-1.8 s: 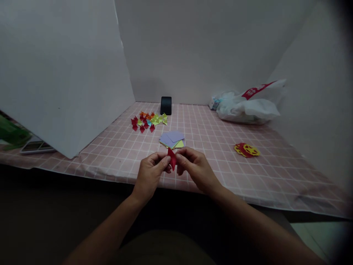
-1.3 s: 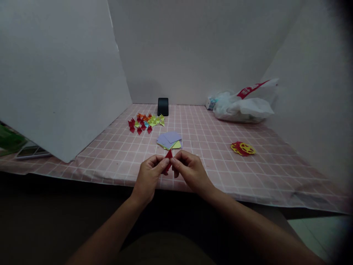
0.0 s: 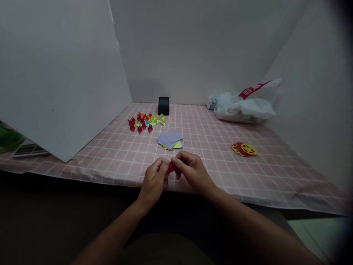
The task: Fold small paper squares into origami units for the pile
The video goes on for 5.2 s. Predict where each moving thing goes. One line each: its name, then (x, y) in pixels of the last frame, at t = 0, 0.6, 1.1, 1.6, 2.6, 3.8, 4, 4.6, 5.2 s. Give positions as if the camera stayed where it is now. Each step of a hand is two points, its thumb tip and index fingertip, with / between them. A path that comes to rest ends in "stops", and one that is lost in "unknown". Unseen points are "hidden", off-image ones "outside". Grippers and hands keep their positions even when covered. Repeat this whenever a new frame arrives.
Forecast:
left hand: (169, 160)/(172, 170) (175, 165)/(171, 167) (175, 167)/(173, 163) (173, 165)/(171, 167) (174, 164)/(169, 169) (173, 164)/(170, 167) (172, 164)/(169, 171) (173, 163)/(172, 174) (172, 161)/(172, 170)
right hand: (171, 158)/(176, 168) (174, 155)/(178, 166) (174, 155)/(179, 166) (175, 154)/(179, 165) (169, 160)/(175, 166) (170, 159)/(175, 169) (176, 152)/(179, 166) (176, 152)/(180, 169) (178, 149)/(179, 165)

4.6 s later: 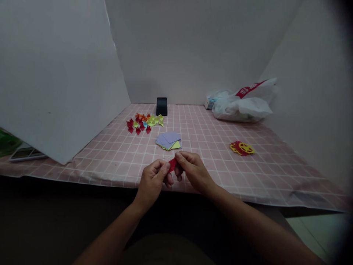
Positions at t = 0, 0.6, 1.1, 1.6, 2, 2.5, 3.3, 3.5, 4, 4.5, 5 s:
red folded origami paper: (172, 164) (171, 162) (171, 161) (172, 165) (174, 161) (168, 156) (168, 157) stops
left hand: (171, 163)/(171, 174) (170, 161)/(171, 171) (171, 160)/(170, 167) (173, 165)/(171, 170) (178, 163)/(176, 167) (168, 159)/(166, 158) (164, 160)/(162, 157) (165, 160)/(164, 157) (163, 161)/(164, 159) (165, 161)/(165, 158) (168, 158)/(163, 154)
right hand: (174, 153)/(178, 169) (176, 149)/(177, 166) (171, 155)/(174, 165) (168, 160)/(173, 165) (175, 152)/(177, 163) (174, 156)/(174, 157) (179, 158)/(174, 159) (177, 159)/(172, 159) (174, 159)/(170, 159) (173, 159)/(171, 160) (171, 157)/(175, 164)

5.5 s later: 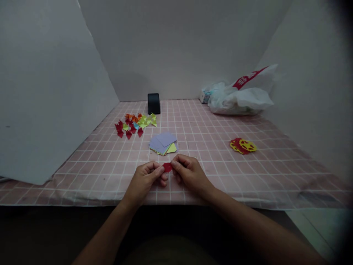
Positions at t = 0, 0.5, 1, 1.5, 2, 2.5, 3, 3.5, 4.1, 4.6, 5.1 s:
red folded origami paper: (167, 167) (171, 172) (171, 174) (169, 163) (174, 163) (168, 162) (167, 158) (169, 157) (170, 159) stops
left hand: (166, 167)/(163, 173) (170, 171)/(167, 179) (171, 171)/(168, 178) (168, 168)/(166, 176) (169, 171)/(164, 179) (167, 167)/(165, 177) (168, 164)/(167, 174) (170, 162)/(169, 171) (170, 164)/(168, 161) stops
right hand: (171, 162)/(175, 172) (170, 164)/(176, 174) (168, 166)/(174, 174) (167, 166)/(170, 171) (171, 159)/(173, 165) (171, 159)/(172, 168) (168, 162)/(169, 167) stops

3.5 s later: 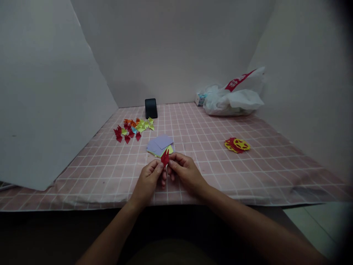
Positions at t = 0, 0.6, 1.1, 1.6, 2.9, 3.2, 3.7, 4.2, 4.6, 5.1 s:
left hand: (166, 163)/(166, 172) (166, 165)/(164, 162) (165, 165)/(163, 163) (165, 166)/(163, 163) (163, 166)/(159, 162) (164, 165)/(164, 165) (164, 165)/(164, 164) (167, 167)/(166, 166) (163, 165)/(164, 165) (163, 165)/(164, 164)

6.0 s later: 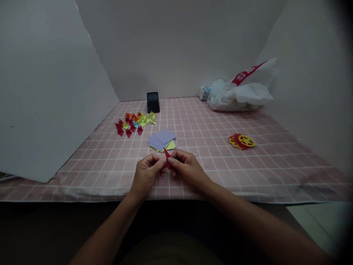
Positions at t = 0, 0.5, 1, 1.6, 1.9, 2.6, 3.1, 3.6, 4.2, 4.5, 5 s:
red folded origami paper: (167, 158) (169, 156) (171, 155) (167, 154) (166, 154) (169, 157) (166, 159) (166, 166) (166, 158) (165, 158) (165, 164)
left hand: (166, 160)/(164, 166) (167, 160)/(166, 165) (172, 162)/(169, 166) (168, 159)/(169, 165) (169, 160)/(171, 166) (168, 163)/(167, 159) (166, 161)/(166, 157) (163, 160)/(164, 161) (164, 161)/(164, 158) (164, 161)/(165, 160) (164, 159)/(164, 164)
right hand: (167, 159)/(170, 166) (166, 159)/(169, 164) (166, 159)/(172, 162) (168, 156)/(168, 158) (168, 157)/(168, 159) (168, 160)/(167, 161) (168, 161)/(167, 159) (170, 163)/(167, 166) (169, 161)/(166, 163) (169, 162)/(165, 166) (170, 157)/(169, 156)

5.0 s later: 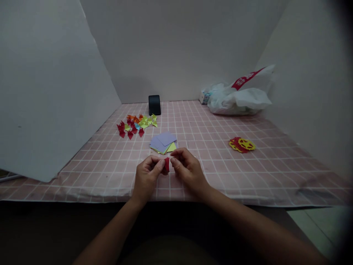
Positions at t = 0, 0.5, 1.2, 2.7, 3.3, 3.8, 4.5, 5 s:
left hand: (165, 161)/(166, 166) (167, 161)/(168, 160) (170, 167)/(172, 162) (167, 165)/(166, 163) (166, 163)/(164, 161) (166, 163)/(159, 159) (167, 160)/(164, 166) (167, 162)/(164, 167)
right hand: (171, 159)/(170, 158) (169, 160)/(174, 166) (169, 160)/(171, 166) (170, 164)/(171, 162) (173, 167)/(171, 169) (167, 162)/(170, 168) (167, 163)/(171, 171) (165, 165)/(169, 171)

